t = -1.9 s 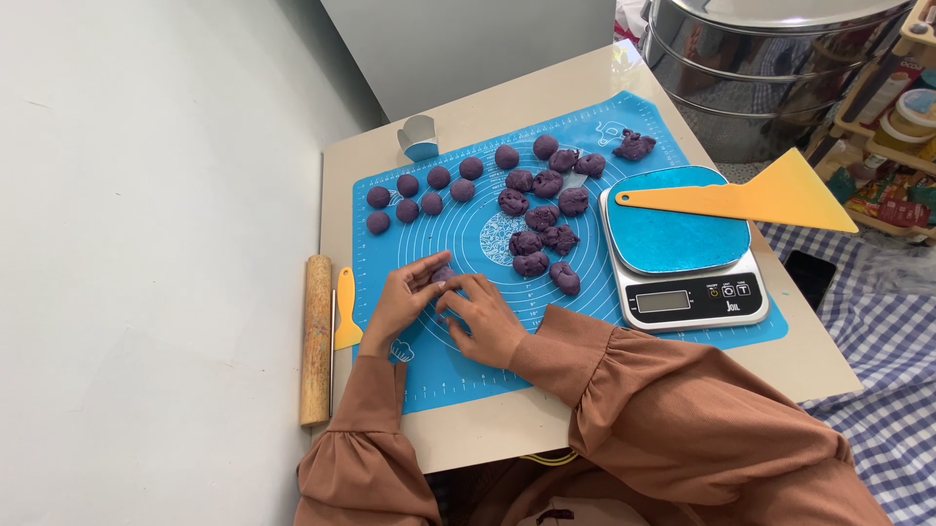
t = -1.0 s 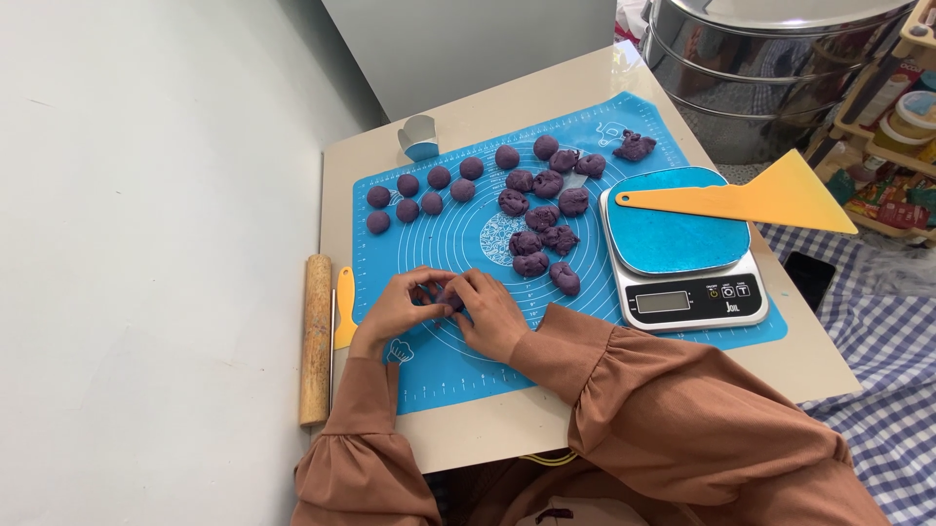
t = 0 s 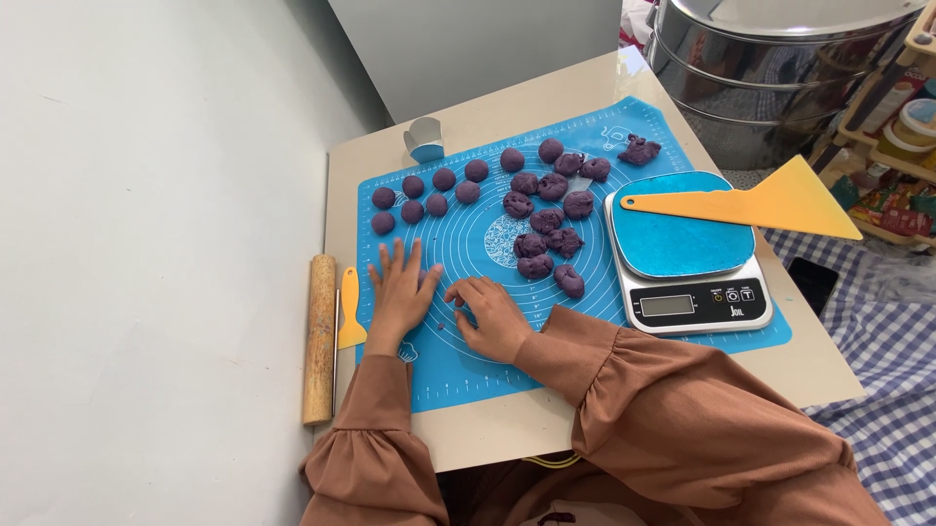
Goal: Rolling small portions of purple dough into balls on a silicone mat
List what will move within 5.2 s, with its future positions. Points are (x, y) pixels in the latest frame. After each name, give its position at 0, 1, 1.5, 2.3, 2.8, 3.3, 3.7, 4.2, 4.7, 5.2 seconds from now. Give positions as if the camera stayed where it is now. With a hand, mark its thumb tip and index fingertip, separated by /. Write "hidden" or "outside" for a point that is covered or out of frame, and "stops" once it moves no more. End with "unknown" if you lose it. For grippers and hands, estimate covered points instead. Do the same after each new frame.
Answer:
purple dough ball: hidden hidden hidden (399, 291) (410, 288) (422, 285) (433, 281) (439, 274) (437, 276) (436, 284)
left hand: (440, 267)/(419, 243) (434, 254)/(414, 233) (400, 285)/(403, 228) (390, 262)/(368, 237) (466, 284)/(466, 240) (438, 271)/(411, 245) (454, 280)/(428, 266) (445, 287)/(435, 258) (447, 287)/(440, 262) (449, 294)/(431, 279)

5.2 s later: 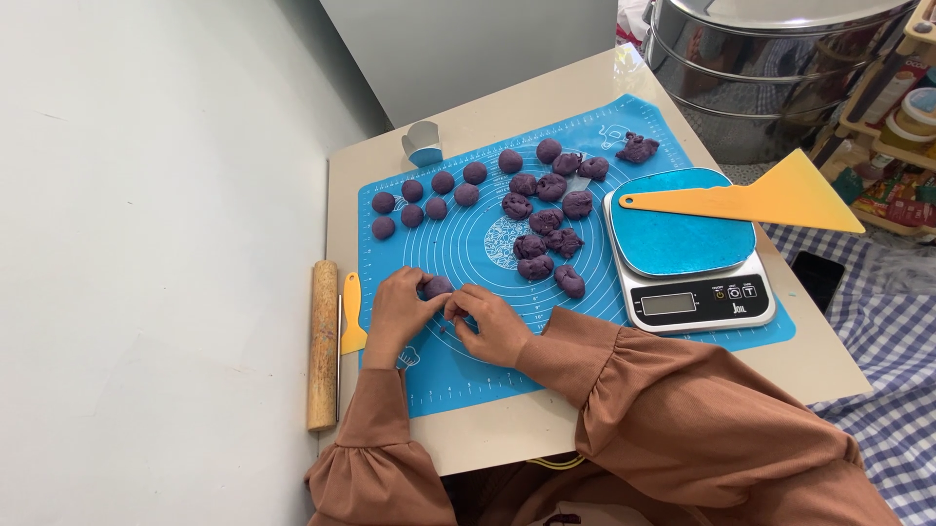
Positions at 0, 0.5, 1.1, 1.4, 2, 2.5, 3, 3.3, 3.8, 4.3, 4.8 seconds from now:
left hand: (450, 297)/(432, 282) (454, 293)/(443, 269) (442, 300)/(444, 268) (452, 294)/(442, 275) (455, 298)/(444, 279) (458, 283)/(446, 269) (451, 280)/(443, 263) (439, 273)/(438, 261) (449, 278)/(438, 253) (449, 288)/(445, 269) (433, 284)/(427, 264)

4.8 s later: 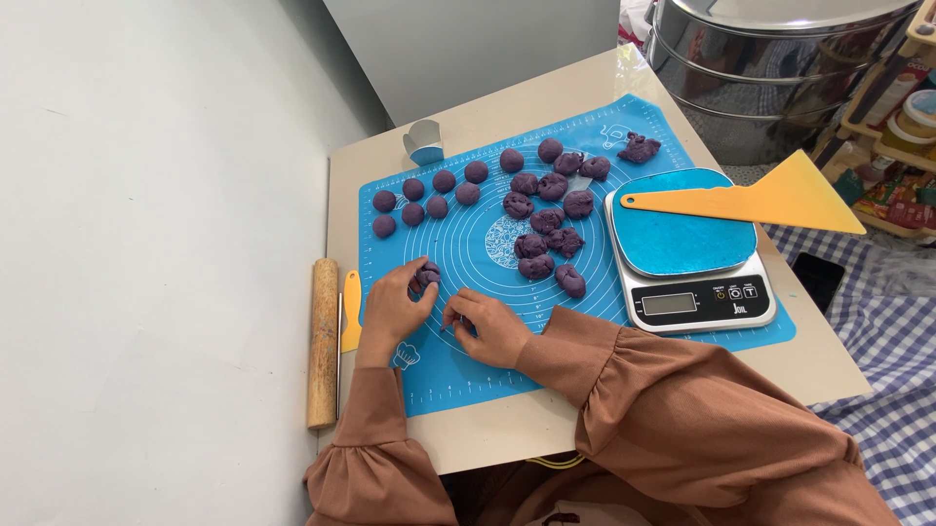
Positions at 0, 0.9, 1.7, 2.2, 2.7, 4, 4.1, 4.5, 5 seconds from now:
purple dough ball: (426, 278) (421, 279) (423, 281) (422, 280) (425, 278) (434, 274) (445, 278) (449, 287) (449, 289)
left hand: (434, 283)/(429, 263) (431, 279)/(425, 273) (429, 277)/(429, 280) (423, 278)/(422, 269) (435, 282)/(434, 267) (432, 276)/(440, 258) (446, 279)/(452, 262) (450, 286)/(455, 268) (438, 280)/(453, 271)
right hand: (455, 322)/(448, 324) (454, 325)/(448, 326) (455, 324)/(447, 326) (454, 325)/(448, 327) (454, 327)/(446, 328) (453, 330)/(446, 330) (454, 328)/(446, 329) (463, 306)/(449, 290) (456, 296)/(458, 293)

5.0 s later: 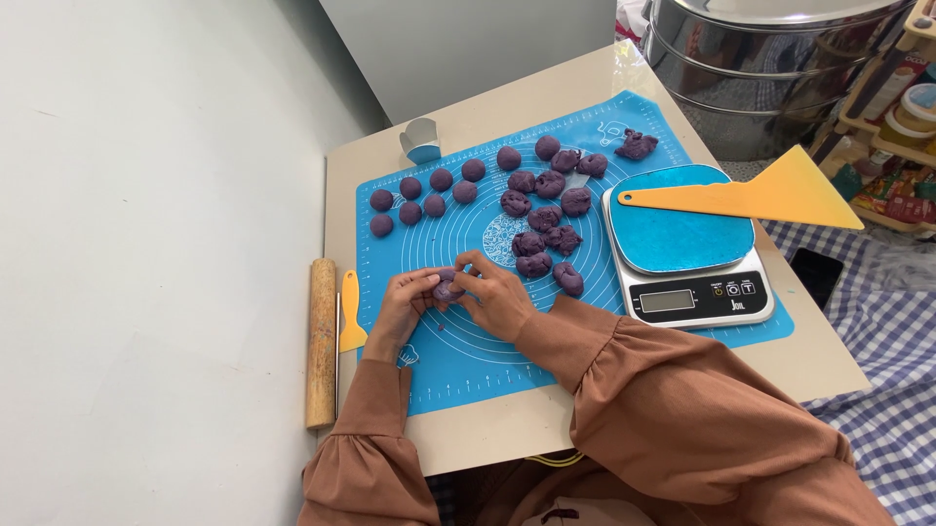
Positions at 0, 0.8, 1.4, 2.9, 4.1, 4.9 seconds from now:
purple dough ball: (448, 286) (451, 276) (455, 278) (405, 300) (397, 289) (386, 302)
left hand: (436, 278)/(452, 269) (444, 289)/(445, 262) (451, 282)/(450, 268) (385, 260)/(402, 295) (398, 273)/(394, 271) (361, 263)/(381, 302)
right hand: (455, 294)/(457, 291) (451, 292)/(455, 249) (454, 285)/(453, 277) (440, 317)/(444, 300) (446, 312)/(447, 312) (445, 315)/(446, 314)

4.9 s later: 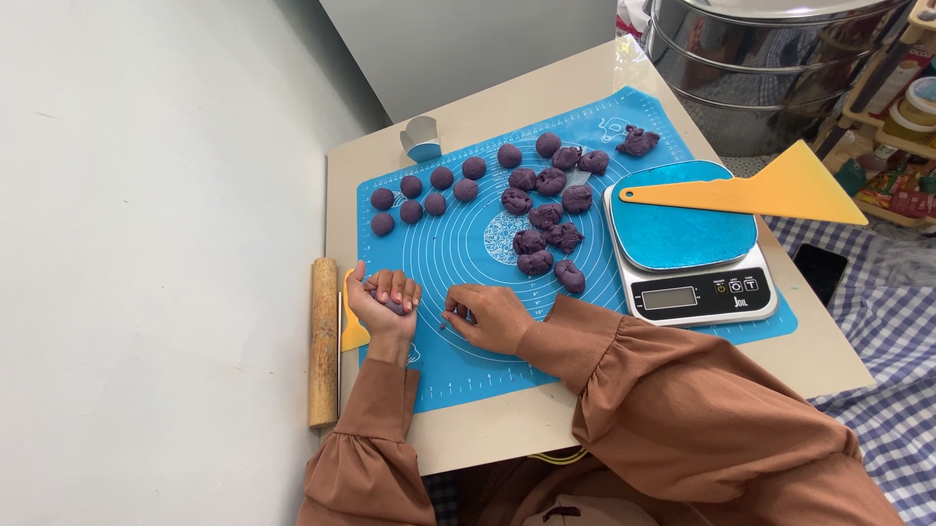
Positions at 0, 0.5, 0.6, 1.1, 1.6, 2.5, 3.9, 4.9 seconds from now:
purple dough ball: (388, 301) (378, 286) (381, 290) (388, 294) (391, 280) (400, 298) hidden (423, 292)
left hand: (363, 262)/(383, 301) (366, 260)/(371, 257) (362, 262)/(385, 257) (381, 280)/(371, 260) (390, 272)/(376, 263) (383, 255)/(398, 286) (407, 292)/(389, 223) (405, 257)/(397, 232)

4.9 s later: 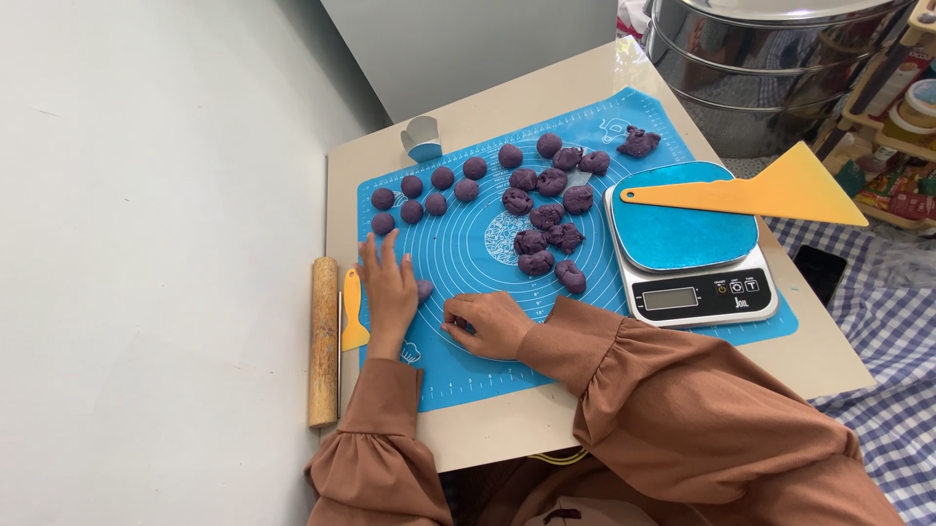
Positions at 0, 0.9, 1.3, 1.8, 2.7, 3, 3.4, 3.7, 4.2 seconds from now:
purple dough ball: (421, 291) (406, 270) (415, 272) (427, 275) (433, 274) (424, 273) (433, 286) (437, 299) (415, 278)
left hand: (404, 256)/(396, 231) (412, 265)/(403, 261) (426, 284)/(436, 253) (445, 280)/(434, 252) (448, 279)/(433, 262) (438, 276)/(422, 265) (439, 294)/(430, 295) (436, 307)/(433, 309) (419, 269)/(412, 254)

